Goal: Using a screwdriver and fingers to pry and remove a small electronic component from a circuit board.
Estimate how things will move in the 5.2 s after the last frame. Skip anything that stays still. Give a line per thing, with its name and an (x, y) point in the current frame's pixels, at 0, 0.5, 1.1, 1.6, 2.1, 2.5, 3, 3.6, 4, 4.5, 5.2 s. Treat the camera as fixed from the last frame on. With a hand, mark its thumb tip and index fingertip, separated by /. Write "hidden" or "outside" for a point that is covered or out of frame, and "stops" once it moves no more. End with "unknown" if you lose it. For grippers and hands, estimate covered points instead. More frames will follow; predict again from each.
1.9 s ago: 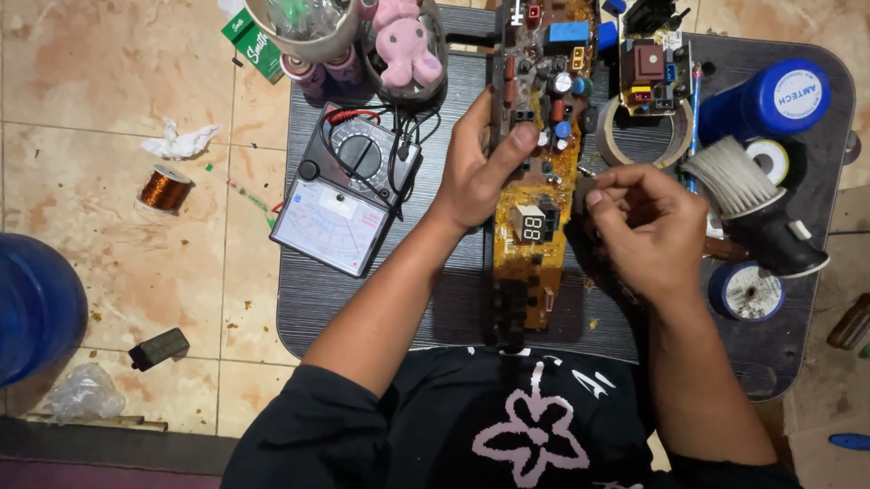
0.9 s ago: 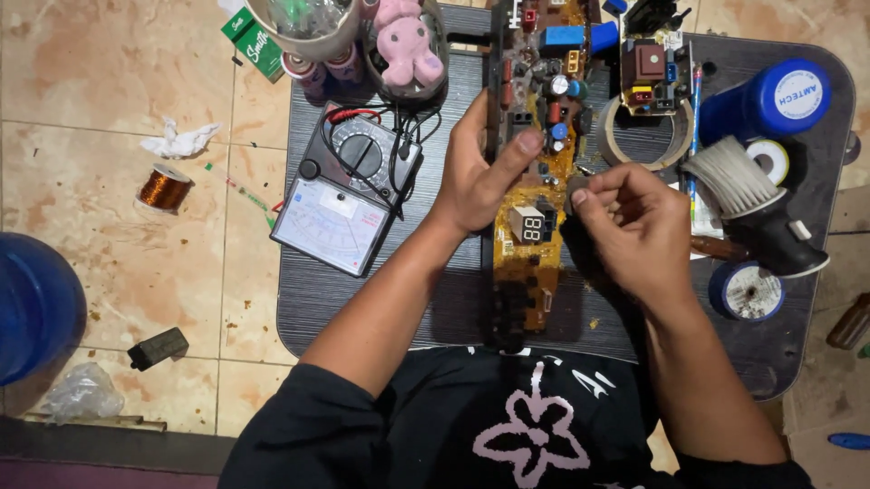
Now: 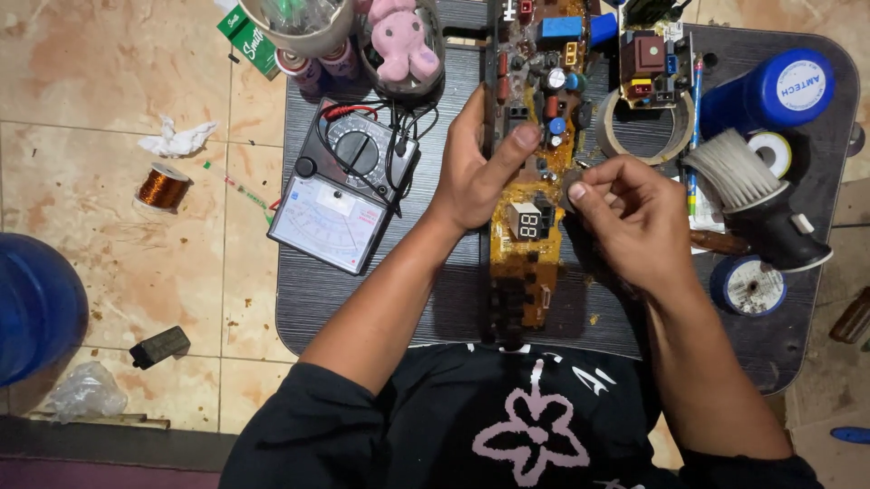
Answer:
small flat dark metal scraper: (571, 185) (573, 184) (571, 199) (597, 187) (582, 177) (576, 174) (574, 180) (572, 185) (570, 190) (573, 208) (577, 185)
left hand: (533, 133)/(533, 99) (534, 131)/(533, 103) (537, 127)/(539, 102) (533, 128)/(538, 104) (535, 124)/(540, 103) (539, 130)/(541, 100) (547, 129)/(541, 113) (541, 127)/(538, 116) (545, 126)/(539, 120) (543, 129)/(541, 112) (542, 129)/(546, 105)
right hand: (572, 188)/(581, 194) (575, 191)/(583, 192) (582, 209)/(585, 210) (615, 183)/(615, 178) (596, 177)/(589, 164) (587, 181)/(590, 166) (577, 186)/(575, 180) (579, 189)/(576, 179) (580, 201)/(576, 188) (594, 222)/(588, 202) (669, 185)/(662, 179)

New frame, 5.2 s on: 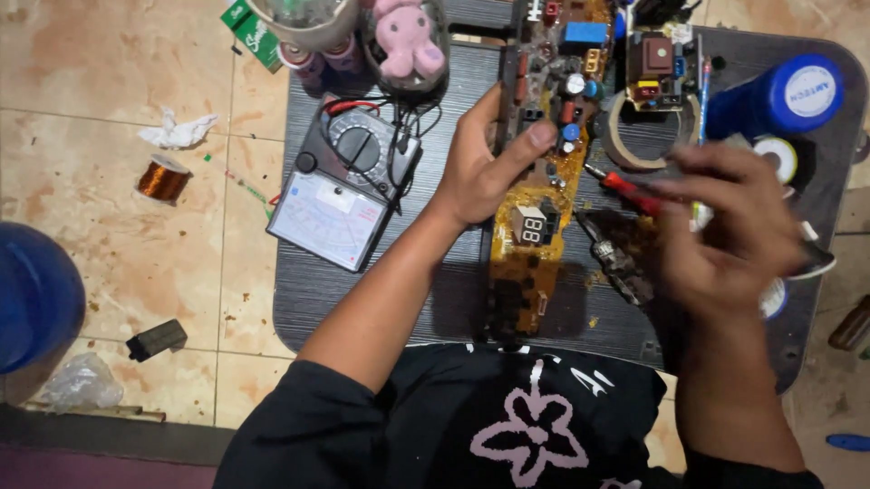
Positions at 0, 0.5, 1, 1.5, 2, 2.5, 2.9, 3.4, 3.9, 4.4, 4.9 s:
small flat dark metal scraper: (580, 188) (583, 172) (573, 180) (572, 189) (568, 200) (573, 215) (583, 194) (568, 193) (570, 192) (568, 217) (571, 206)
right hand: (674, 190)/(666, 184) (605, 177)/(597, 163) (602, 188)/(581, 176) (592, 194)/(580, 184) (590, 200)/(578, 192) (609, 220)/(591, 214) (614, 191)/(603, 182) (598, 195)/(580, 187) (588, 194)/(576, 187) (601, 223)/(583, 215) (629, 203)/(668, 153)

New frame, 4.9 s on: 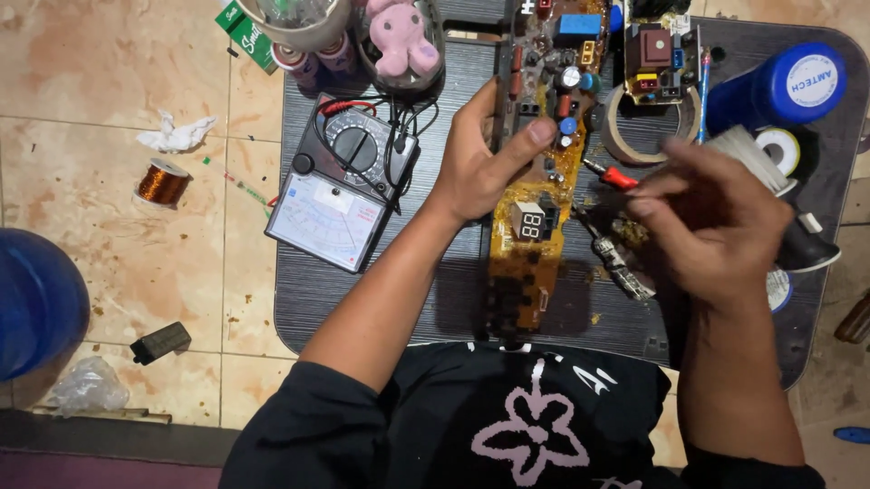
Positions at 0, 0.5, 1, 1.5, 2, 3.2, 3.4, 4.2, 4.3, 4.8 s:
right hand: (629, 198)/(667, 146) (603, 191)/(590, 182) (593, 192)/(577, 180) (585, 196)/(573, 185) (597, 214)/(583, 206) (600, 195)/(587, 183) (591, 192)/(583, 181) (594, 204)/(582, 193) (592, 205)/(583, 195) (596, 210)/(583, 204)

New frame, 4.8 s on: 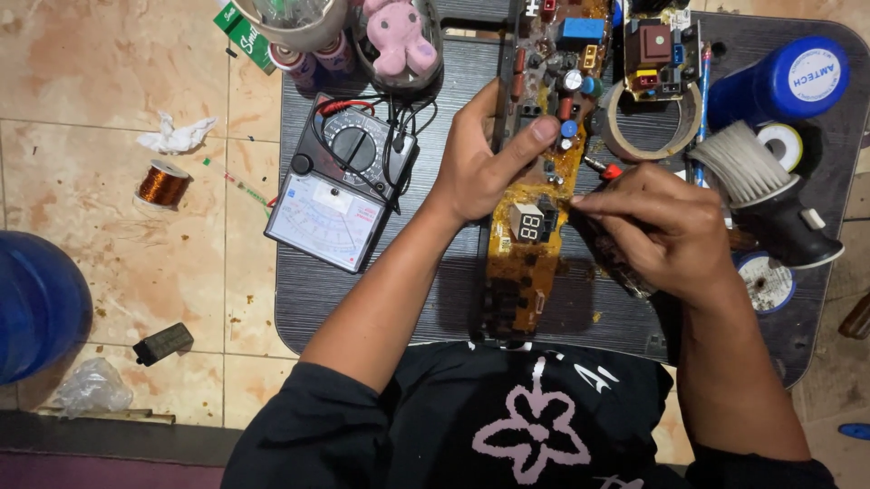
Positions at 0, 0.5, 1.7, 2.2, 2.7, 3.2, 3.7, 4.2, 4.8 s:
right hand: (596, 208)/(583, 202) (598, 218)/(584, 207) (602, 197)/(592, 183) (588, 198)/(581, 185) (584, 191)/(577, 181) (588, 196)/(575, 190) (606, 223)/(593, 215) (601, 193)/(595, 180) (588, 192)/(582, 185)

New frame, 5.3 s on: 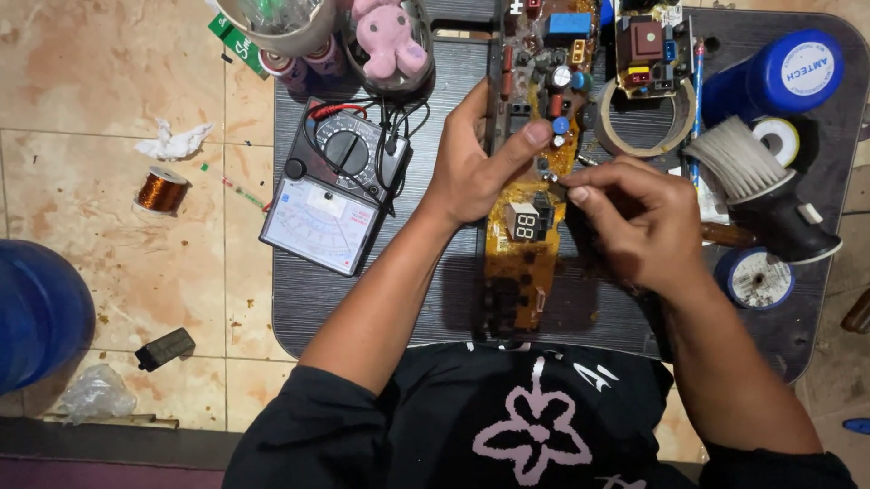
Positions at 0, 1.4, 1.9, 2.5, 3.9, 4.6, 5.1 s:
small flat dark metal scraper: (560, 189) (573, 213) (621, 218) (570, 191) (562, 191) (584, 210) (574, 200)
right hand: (576, 191)/(568, 182) (596, 213)/(581, 206) (635, 216)/(637, 204) (590, 201)/(584, 185) (581, 191)/(573, 183) (602, 202)/(592, 198) (654, 187)/(640, 187)

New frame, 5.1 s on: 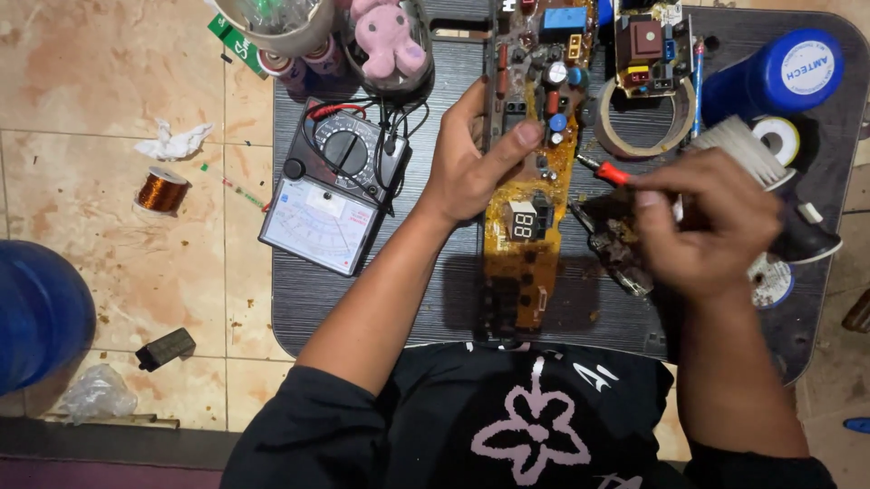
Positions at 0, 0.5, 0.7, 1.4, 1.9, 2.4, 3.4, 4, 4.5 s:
small flat dark metal scraper: (573, 199) (562, 189) (566, 193) (562, 216) (577, 210) (572, 200) (575, 190) (564, 195) (562, 201)
left hand: (534, 134)/(533, 104) (538, 139)/(534, 110) (539, 139)/(533, 106) (541, 138)/(533, 106) (536, 140)/(531, 110) (500, 129)/(524, 90) (521, 138)/(524, 86) (528, 152)/(528, 105) (532, 155)/(533, 96)
right hand: (653, 186)/(638, 186) (590, 190)/(577, 185) (591, 192)/(574, 187) (590, 218)/(575, 205) (604, 218)/(598, 211) (598, 208)/(588, 198) (591, 196)/(588, 178) (580, 201)/(577, 183) (575, 204)/(567, 192)

